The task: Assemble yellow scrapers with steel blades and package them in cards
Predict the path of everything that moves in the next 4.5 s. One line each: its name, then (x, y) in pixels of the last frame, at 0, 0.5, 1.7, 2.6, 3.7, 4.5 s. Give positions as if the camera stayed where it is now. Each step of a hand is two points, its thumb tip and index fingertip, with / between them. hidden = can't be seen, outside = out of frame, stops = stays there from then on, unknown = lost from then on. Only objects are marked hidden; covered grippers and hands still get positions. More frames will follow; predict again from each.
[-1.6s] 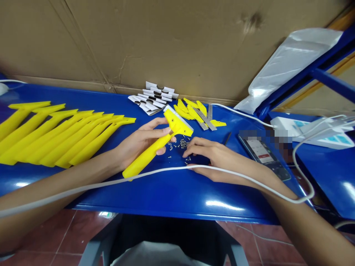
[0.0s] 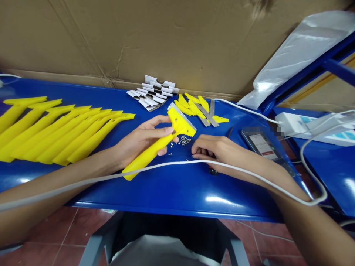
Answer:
small steel screw: hidden (195, 158) (198, 138) (191, 136) (191, 139) (191, 141)
left hand: (177, 131)/(177, 123) (177, 131)/(175, 124) (177, 131)/(176, 124) (179, 133)/(177, 127) (180, 136)/(178, 130) (181, 138)/(178, 131)
right hand: (194, 155)/(196, 159) (198, 156)/(198, 163) (204, 141)/(197, 143) (195, 139)/(192, 139) (190, 142)/(195, 142) (189, 145)/(196, 143)

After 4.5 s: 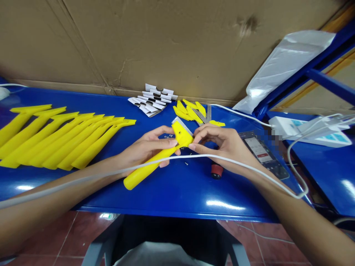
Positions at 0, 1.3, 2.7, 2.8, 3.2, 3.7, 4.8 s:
yellow scraper with steel blade: (162, 154) (162, 155) (160, 150) (159, 147) (160, 148) (161, 149) (162, 151)
small steel screw: (190, 145) (192, 144) (189, 137) (188, 133) (188, 134) (189, 136) (190, 139)
left hand: (180, 142)/(177, 136) (181, 141)/(179, 134) (177, 136)/(175, 128) (175, 133)/(173, 125) (174, 134)/(174, 125) (176, 136)/(176, 127) (178, 137)/(177, 130)
right hand: (187, 149)/(194, 147) (193, 147)/(196, 148) (197, 139)/(200, 138) (199, 140)/(199, 140) (198, 151)/(190, 154) (200, 151)/(195, 156) (204, 163)/(199, 162)

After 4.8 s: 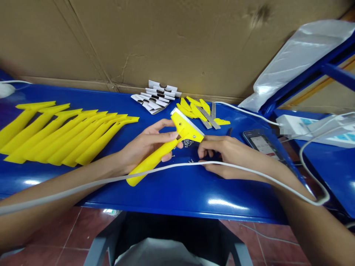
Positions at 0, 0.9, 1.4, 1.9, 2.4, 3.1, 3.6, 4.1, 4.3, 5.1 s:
yellow scraper with steel blade: (165, 149) (165, 149) (164, 148) (165, 147) (164, 146) (167, 156) (168, 162) (167, 165) stops
small steel screw: (195, 137) (195, 137) (194, 135) (193, 134) (192, 133) (197, 147) hidden hidden hidden hidden
small steel screw: hidden hidden hidden hidden (196, 152) (200, 136) (191, 142) (189, 146) (190, 146) hidden
left hand: (182, 135)/(181, 127) (184, 135)/(183, 129) (182, 134)/(180, 126) (182, 132)/(179, 127) (180, 132)/(178, 125) (187, 142)/(182, 138) (192, 148)/(187, 145) (191, 152)/(188, 148) (191, 152)/(189, 149) (192, 155)/(191, 152)
right hand: (208, 162)/(203, 161) (196, 162)/(190, 161) (192, 160)/(186, 155) (199, 158)/(189, 155) (196, 153)/(201, 155) (204, 137)/(204, 135) (198, 146)/(189, 145) (191, 148)/(190, 147) (190, 149)/(194, 146) (189, 153)/(195, 132)

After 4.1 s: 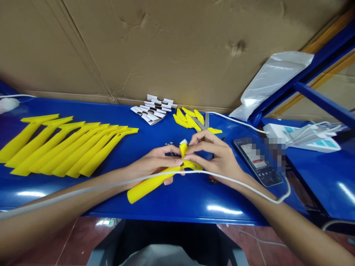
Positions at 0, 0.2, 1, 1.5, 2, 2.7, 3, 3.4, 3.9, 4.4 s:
small steel screw: (185, 156) (185, 156) hidden hidden hidden hidden (187, 156) (187, 156) (186, 153) (182, 146)
left hand: (186, 161)/(184, 157) (186, 161)/(185, 158) (187, 164)/(186, 161) (187, 166)/(186, 163) (186, 165)/(186, 162) (186, 163)/(187, 160) (185, 164)/(186, 159) (185, 164)/(187, 159) (185, 166)/(183, 156) (183, 158)/(180, 150)
right hand: (186, 158)/(185, 157) (185, 159)/(189, 156) (184, 162)/(190, 143) (184, 162)/(187, 152) (184, 165)/(186, 152) (187, 159)/(183, 143) (186, 161)/(180, 141) (185, 163)/(179, 148) (186, 162)/(179, 144) (191, 149)/(187, 147)

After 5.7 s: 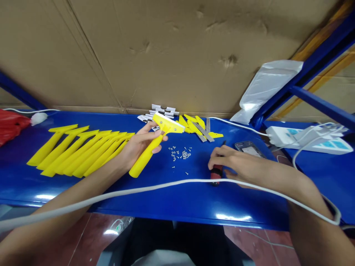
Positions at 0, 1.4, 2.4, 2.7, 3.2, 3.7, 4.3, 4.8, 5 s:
yellow scraper with steel blade: (155, 143) (159, 150) (156, 152) (156, 150) (158, 152) stops
red and black screwdriver: (217, 171) (211, 126) (187, 150) (194, 138) (218, 125) (218, 119) (212, 119) (202, 125) (200, 124)
small steel screw: (175, 129) (182, 139) (180, 140) (178, 136) (179, 139) (180, 140) hidden hidden hidden
small steel screw: (164, 125) (167, 133) (165, 134) (164, 130) (167, 133) stops
left hand: (163, 133)/(162, 124) (169, 138)/(167, 134) (166, 139)/(168, 137) (166, 137)/(166, 132) (169, 140)/(167, 136) (170, 142)/(170, 137) stops
right hand: (224, 170)/(213, 176) (215, 111)/(219, 109) (186, 141)/(186, 132) (198, 126)/(203, 121) (226, 111)/(232, 111) (225, 114)/(246, 106) (214, 125)/(247, 105) (200, 144)/(239, 107) (203, 143)/(239, 106)

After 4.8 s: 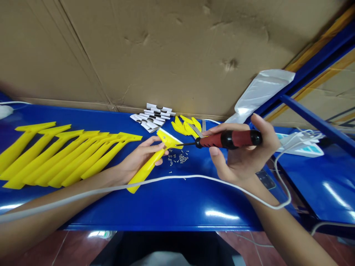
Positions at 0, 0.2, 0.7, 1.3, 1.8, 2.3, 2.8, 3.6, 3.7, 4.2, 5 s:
red and black screwdriver: (219, 140) (219, 140) (218, 144) (217, 147) (220, 152) (219, 147) (221, 146) (216, 142) (217, 144) (216, 145) (213, 143)
right hand: (202, 152)/(254, 119) (206, 151)/(257, 120) (202, 155)/(256, 126) (196, 159)/(255, 134) (196, 159)/(255, 139) (196, 157)/(252, 134) (196, 153)/(249, 130) (199, 151)/(243, 128) (198, 151)/(241, 131) (196, 153)/(240, 133) (198, 154)/(238, 129)

